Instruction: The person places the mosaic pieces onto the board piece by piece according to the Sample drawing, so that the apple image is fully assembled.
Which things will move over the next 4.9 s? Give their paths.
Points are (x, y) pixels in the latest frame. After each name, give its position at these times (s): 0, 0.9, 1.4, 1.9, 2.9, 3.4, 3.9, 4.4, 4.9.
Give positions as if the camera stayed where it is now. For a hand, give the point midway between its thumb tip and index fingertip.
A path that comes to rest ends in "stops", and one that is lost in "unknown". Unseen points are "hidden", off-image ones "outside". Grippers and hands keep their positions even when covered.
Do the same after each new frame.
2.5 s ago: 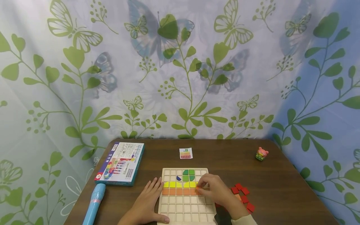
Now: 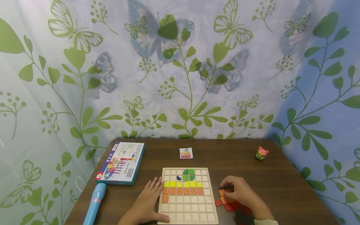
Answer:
orange square tile: (222, 193) (223, 193) (222, 192) (218, 188) (172, 199) stops
right hand: (225, 191) (224, 195) (223, 193) (219, 189) (173, 203) (172, 203) (176, 205) (205, 193) (226, 201)

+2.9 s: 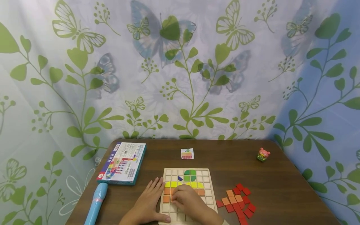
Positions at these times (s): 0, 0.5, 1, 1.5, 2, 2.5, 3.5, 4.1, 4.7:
orange square tile: (226, 201) (226, 201) (226, 201) (226, 201) (226, 201) (225, 200) (224, 200) (223, 196) (211, 190)
right hand: (174, 204) (174, 204) (178, 205) (206, 194) (227, 201) (225, 200) (224, 197) (223, 199) (212, 192)

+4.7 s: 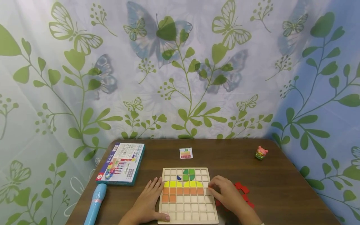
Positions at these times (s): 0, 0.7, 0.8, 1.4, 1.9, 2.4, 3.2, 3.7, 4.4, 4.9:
orange square tile: (210, 188) (179, 198) stops
orange square tile: (228, 191) (228, 191) (228, 191) (228, 191) (228, 191) (228, 191) (227, 190) (227, 190) (217, 189) (189, 197)
right hand: (210, 191) (180, 202) (180, 203) (181, 201) (212, 185) (230, 191) (227, 193) (227, 193) (217, 191) (190, 201)

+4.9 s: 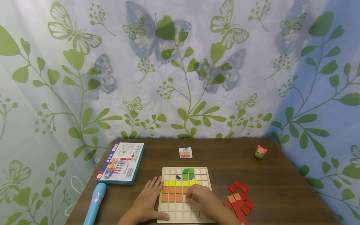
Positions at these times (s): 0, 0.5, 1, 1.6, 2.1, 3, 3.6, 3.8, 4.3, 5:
orange square tile: (231, 199) (231, 199) (231, 199) (231, 199) (231, 199) (230, 195) (228, 194) (227, 194) (219, 190) (195, 198)
right hand: (189, 200) (187, 201) (187, 199) (208, 187) (229, 191) (230, 197) (228, 197) (227, 197) (219, 192) (196, 201)

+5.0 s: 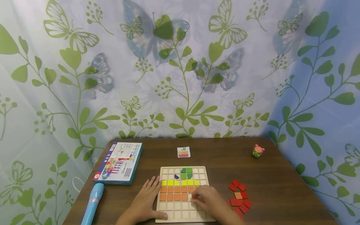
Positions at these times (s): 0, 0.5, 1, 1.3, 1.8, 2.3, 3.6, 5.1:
orange square tile: (238, 196) (238, 196) (238, 196) (238, 196) (238, 196) (239, 196) (228, 188) (199, 197)
right hand: (195, 201) (192, 200) (199, 193) (215, 186) (237, 186) (241, 197) (229, 191) (200, 200)

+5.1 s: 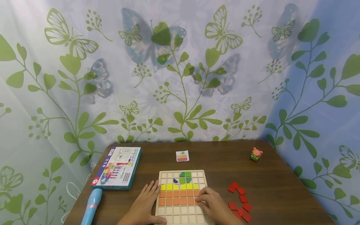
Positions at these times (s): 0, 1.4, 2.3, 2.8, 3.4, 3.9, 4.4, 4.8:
red square tile: (232, 189) (232, 189) (230, 189) (223, 189) (171, 209) (161, 209) stops
right hand: (198, 204) (210, 196) (230, 193) (223, 193) (174, 213) (161, 215) (185, 199) (225, 186)

